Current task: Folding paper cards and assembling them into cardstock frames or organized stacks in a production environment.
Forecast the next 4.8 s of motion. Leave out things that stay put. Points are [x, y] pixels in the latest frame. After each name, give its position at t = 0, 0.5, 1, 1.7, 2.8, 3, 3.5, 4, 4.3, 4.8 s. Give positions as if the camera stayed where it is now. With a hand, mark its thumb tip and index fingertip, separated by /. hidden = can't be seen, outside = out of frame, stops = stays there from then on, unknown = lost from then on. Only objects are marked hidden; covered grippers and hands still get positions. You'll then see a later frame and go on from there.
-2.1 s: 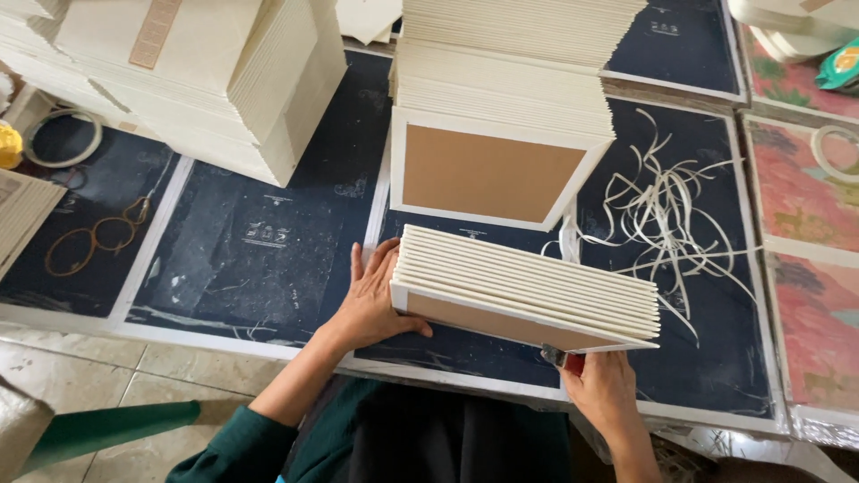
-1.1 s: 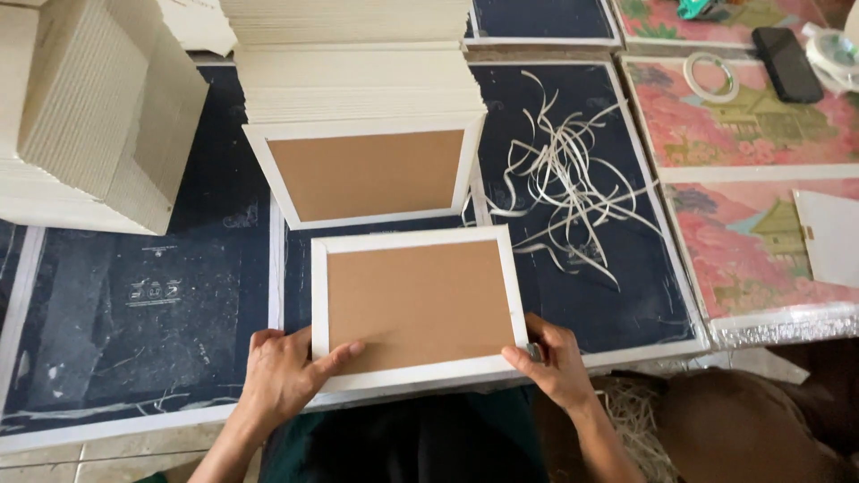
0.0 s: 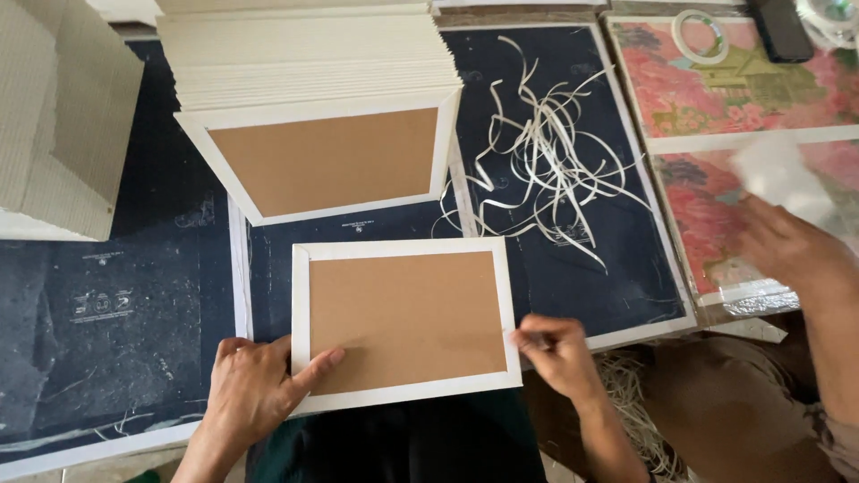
stack of white-bordered brown boards: [405, 319] [406, 317] [397, 342] stops
cream folded card with patterned band: [785, 181] [672, 160] [723, 99] [40, 129] [293, 345] [234, 351] [12, 235] outside outside outside
red utility knife: [534, 339] [656, 227] [744, 291] [446, 343] hidden hidden hidden hidden hidden [526, 116]
white tape backing strip: hidden hidden hidden hidden hidden hidden [395, 270] [433, 83] [339, 173] [439, 182]
left hand: [336, 355]/[288, 384] [321, 354]/[263, 382] [336, 307]/[351, 245] [35, 204]/outside [301, 325]/[303, 275] [255, 301]/[255, 253] outside outside outside outside
right hand: [513, 335]/[530, 351] [652, 232]/[672, 199] [726, 293]/[725, 247] [425, 359]/[433, 289] [420, 244]/[404, 177] [419, 279]/[379, 239] [501, 286]/[473, 275] [644, 176]/[638, 147] [650, 136]/[658, 112] [506, 112]/[508, 113]

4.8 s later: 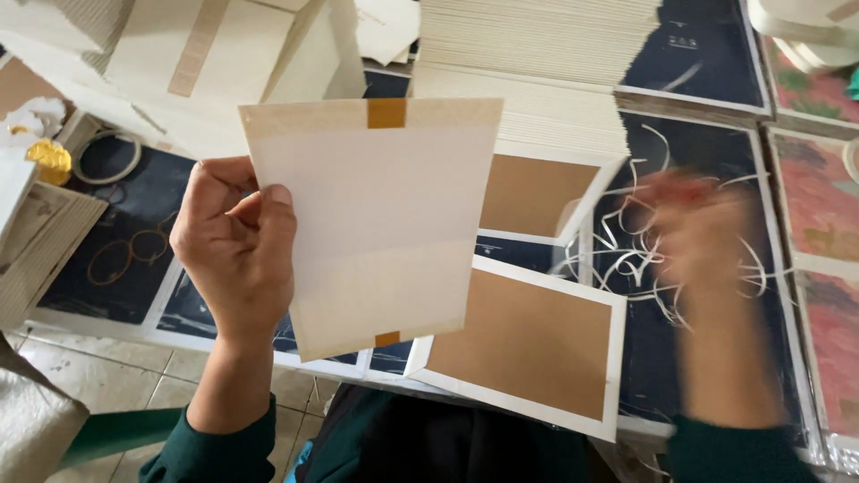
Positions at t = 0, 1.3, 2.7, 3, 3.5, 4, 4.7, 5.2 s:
cream folded card with patterned band: [373, 221] [532, 353] [524, 336] [525, 329] [527, 328] [522, 333] stops
red utility knife: [678, 192] [685, 383] [655, 366] [660, 354] [661, 346] [644, 350] [682, 275] [642, 200]
white-bordered brown board: [530, 196] [530, 196] [530, 196] [530, 196] [530, 196] [530, 196] [530, 196] [547, 188]
left hand: [272, 188]/[271, 184] [450, 290]/[445, 260] [446, 278]/[443, 261] [446, 277]/[440, 259] [446, 278]/[442, 260] [450, 278]/[445, 260] [423, 240]/[418, 207] [410, 220]/[395, 192]
right hand: [658, 183]/[660, 185] [644, 363]/[678, 334] [628, 347]/[634, 331] [622, 341]/[631, 323] [622, 333]/[628, 318] [620, 347]/[624, 331] [634, 279]/[640, 275] [634, 204]/[643, 197]

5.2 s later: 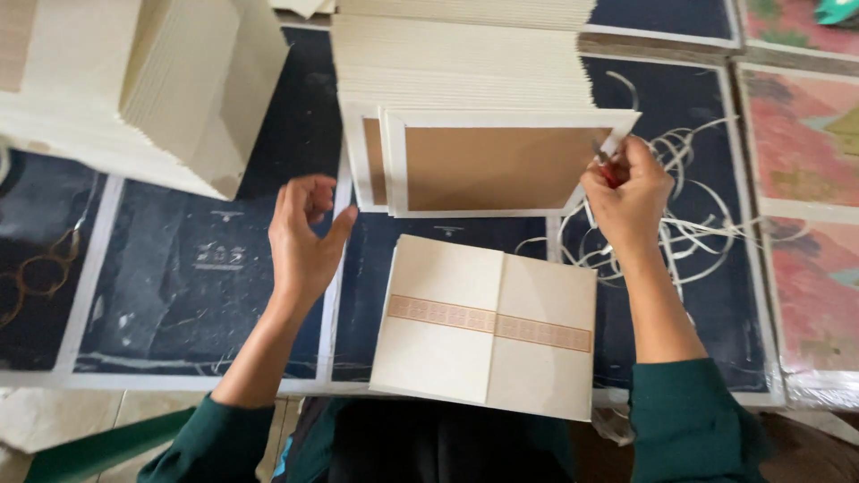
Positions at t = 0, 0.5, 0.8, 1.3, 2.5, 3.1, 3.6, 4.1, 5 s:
red utility knife: [608, 168] [657, 163] [626, 177] [727, 145] [761, 238] [719, 232] [672, 221] [665, 198] [770, 321]
white-bordered brown board: [503, 166] [533, 164] [509, 171] [575, 102] [665, 155] [633, 147] [547, 177] [481, 176] [481, 176]
white-bordered brown board: hidden [414, 165] [396, 169] [396, 169] [450, 167] [447, 174] [393, 172] hidden hidden
left hand: [353, 216]/[330, 186] [412, 247]/[429, 236] [410, 251]/[427, 247] [380, 247]/[388, 233] [397, 118]/[399, 120] [393, 171]/[408, 167] [229, 243]/[266, 226] [373, 317]/[355, 265] [666, 220]/[670, 216]
right hand: [600, 172]/[609, 164] [625, 168]/[651, 152] [612, 173]/[629, 158] [684, 148]/[710, 131] [739, 222]/[767, 238] [704, 218]/[725, 237] [646, 211]/[668, 223] [642, 172]/[666, 155] [753, 304]/[773, 300]

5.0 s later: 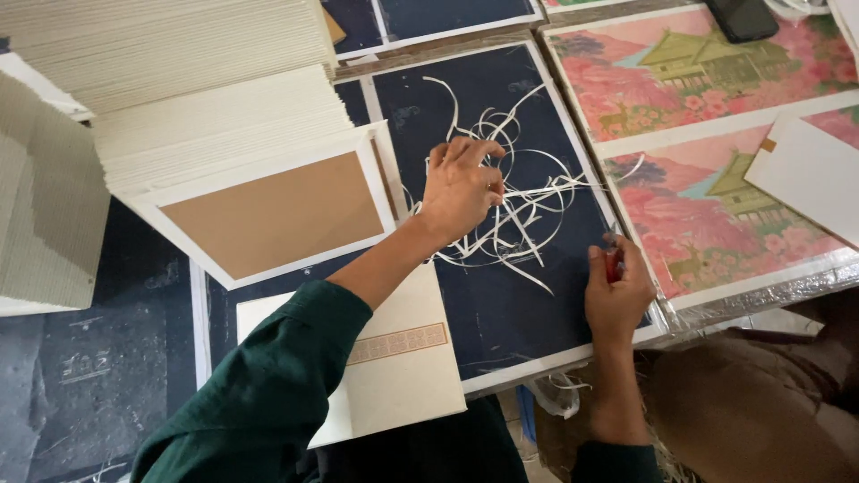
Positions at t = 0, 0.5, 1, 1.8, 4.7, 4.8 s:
red utility knife: [613, 258] [611, 256] [608, 257] hidden [567, 283] [567, 283]
tangle of white paper strips: [510, 195] [503, 187] [499, 211] [469, 201] stops
left hand: [498, 195]/[497, 190] [484, 206]/[488, 207] [472, 196]/[485, 198] outside [229, 354]/[207, 335] [228, 356]/[207, 336]
right hand: [594, 246]/[611, 238] [593, 246]/[609, 238] [589, 248]/[612, 239] [107, 235]/[121, 227] [489, 300]/[521, 274] [491, 298]/[518, 273]

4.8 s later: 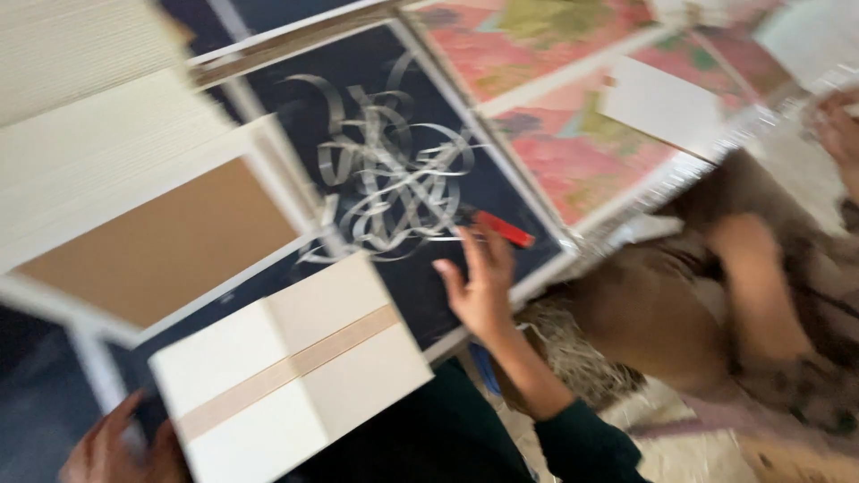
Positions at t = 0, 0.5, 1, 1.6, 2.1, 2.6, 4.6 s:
red utility knife: [501, 228] [492, 218] [536, 211] stops
tangle of white paper strips: [392, 177] [392, 177] [382, 164] [582, 272] [727, 355] [448, 292] [559, 341]
left hand: [172, 412]/[138, 398] [166, 425]/[130, 402] [149, 423]/[112, 401] [161, 417]/[142, 396] [155, 421]/[140, 401] [164, 421]/[148, 403] [152, 433]/[143, 410]
right hand: [440, 262]/[459, 231] [492, 227]/[500, 209] [356, 219]/[320, 131] [614, 241]/[609, 240] [664, 168]/[649, 146] [390, 270]/[363, 226] [685, 163]/[665, 144]

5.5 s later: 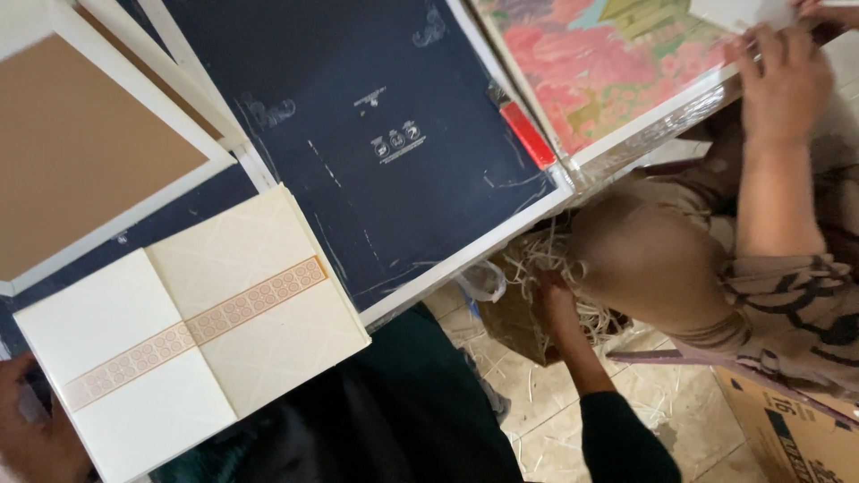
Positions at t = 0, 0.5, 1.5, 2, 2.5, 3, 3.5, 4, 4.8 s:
tangle of white paper strips: [553, 262] [559, 270] [534, 292] stops
left hand: [67, 374]/[46, 352] [53, 387]/[22, 358] [31, 396]/[3, 373] [38, 433]/outside [45, 419]/[18, 374] [42, 418]/[15, 375] [40, 411]/[38, 375] [43, 405]/[49, 377] [15, 413]/[24, 372]
right hand: [758, 54]/[749, 27] [741, 52]/[738, 42] [582, 284]/[588, 261] [519, 276]/[530, 255] [359, 116]/[352, 117] [512, 256]/[517, 260] [763, 61]/[767, 40] [741, 51]/[746, 37] [550, 270]/[558, 279]

